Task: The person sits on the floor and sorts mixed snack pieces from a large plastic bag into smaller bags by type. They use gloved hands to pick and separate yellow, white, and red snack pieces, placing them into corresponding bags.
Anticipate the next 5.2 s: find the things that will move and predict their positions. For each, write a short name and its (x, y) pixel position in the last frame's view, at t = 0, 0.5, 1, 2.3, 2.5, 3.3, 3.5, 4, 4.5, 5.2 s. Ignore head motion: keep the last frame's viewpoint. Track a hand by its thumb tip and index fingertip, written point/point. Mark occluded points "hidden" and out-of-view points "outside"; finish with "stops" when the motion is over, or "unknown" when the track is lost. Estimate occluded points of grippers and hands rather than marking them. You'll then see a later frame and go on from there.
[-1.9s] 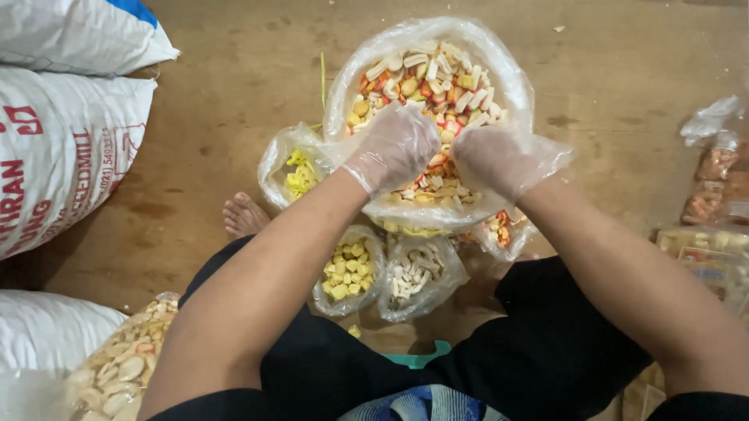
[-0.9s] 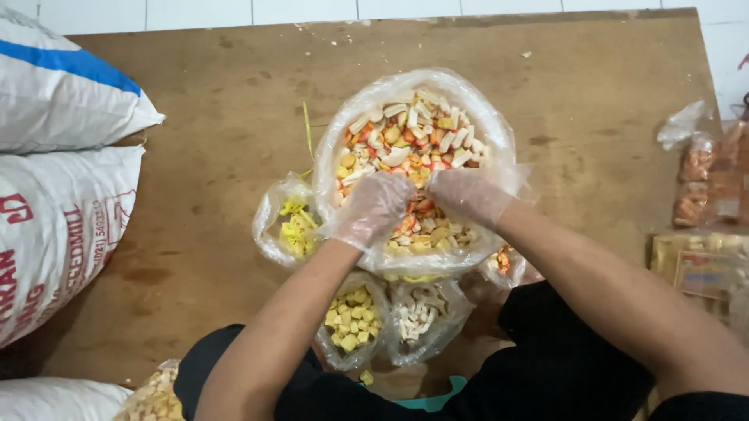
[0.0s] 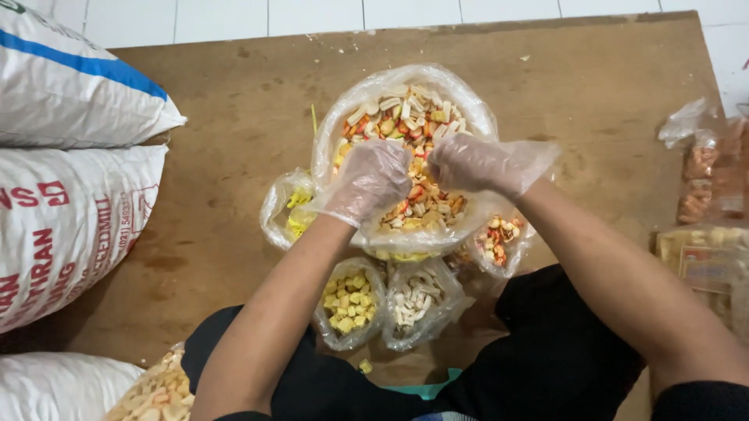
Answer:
mixed snack pieces: (412, 158) (413, 176) (406, 183) (406, 203) (405, 212) (417, 204) stops
pale yellow snack piece: hidden hidden hidden hidden hidden (460, 153) (471, 158) (484, 176) (460, 172) (444, 197)
orange snack piece: hidden hidden hidden (419, 136) (423, 139) (386, 117) (385, 115) (409, 98) hidden hidden
left hand: (396, 174)/(393, 179) (412, 165)/(405, 172) (402, 152)/(401, 138) (421, 159)/(444, 127) (437, 149)/(448, 125) (398, 132)/(396, 136) (399, 127)/(399, 131) (419, 103)/(420, 113) (414, 168)/(412, 178) (389, 173)/(391, 172)
right hand: (442, 183)/(446, 185) (436, 187)/(437, 177) (433, 185)/(424, 171) (429, 170)/(418, 139) (429, 170)/(419, 142) (464, 152)/(445, 146) (467, 171)/(453, 156) (485, 191)/(469, 174) (462, 189)/(441, 172) (437, 217)/(419, 196)

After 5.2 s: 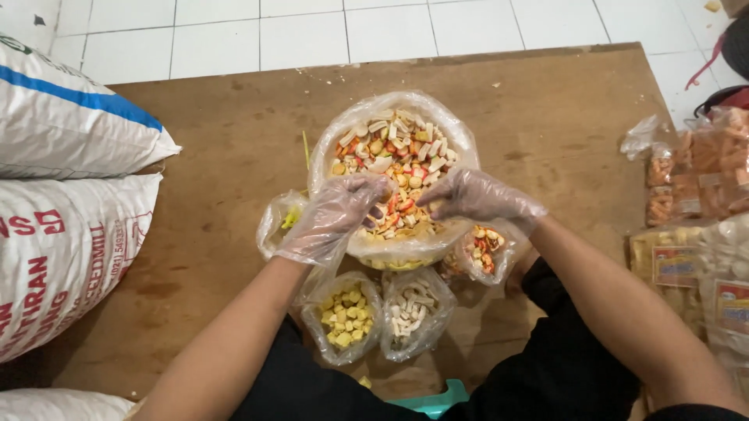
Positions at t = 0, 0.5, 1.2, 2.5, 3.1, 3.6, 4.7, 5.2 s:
pale yellow snack piece: (433, 205) (430, 202) hidden (492, 186) hidden hidden hidden hidden
orange snack piece: hidden hidden (399, 189) (383, 174) (413, 194) (414, 196) (404, 198) (411, 203)
left hand: (383, 182)/(384, 182) (409, 167)/(409, 171) (393, 176)/(400, 190) (382, 169)/(386, 166) (416, 198)/(421, 208) (413, 193)/(412, 192) (409, 213)/(399, 200) (409, 200)/(404, 196)
right hand: (427, 224)/(410, 205) (426, 218)/(409, 209) (403, 213)/(393, 224) (479, 197)/(480, 201) (483, 180)/(482, 144) (413, 221)/(414, 191) (420, 225)/(397, 183) (426, 210)/(427, 194)

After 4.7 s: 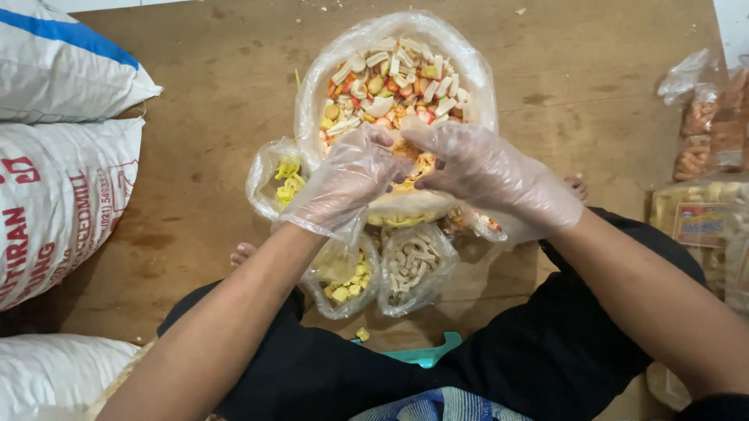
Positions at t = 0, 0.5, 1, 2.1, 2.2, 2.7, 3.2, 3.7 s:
mixed snack pieces: (396, 98) (396, 98) (396, 98) (397, 100) (399, 99) (400, 94) (389, 117) (362, 118)
orange snack piece: (404, 149) (412, 155) (517, 170) hidden hidden hidden hidden hidden
left hand: (409, 167)/(398, 151) (409, 151)/(404, 146) (373, 147)/(370, 164) (396, 163)/(392, 169) (398, 162)/(392, 168) (391, 154)/(386, 164) (376, 136)/(376, 118) (388, 142)/(396, 104)
right hand: (421, 181)/(395, 130) (429, 163)/(431, 144) (515, 176)/(522, 168) (417, 145)/(424, 149) (415, 150)/(425, 155) (410, 151)/(412, 152) (407, 140)/(389, 124) (386, 132)/(378, 119)

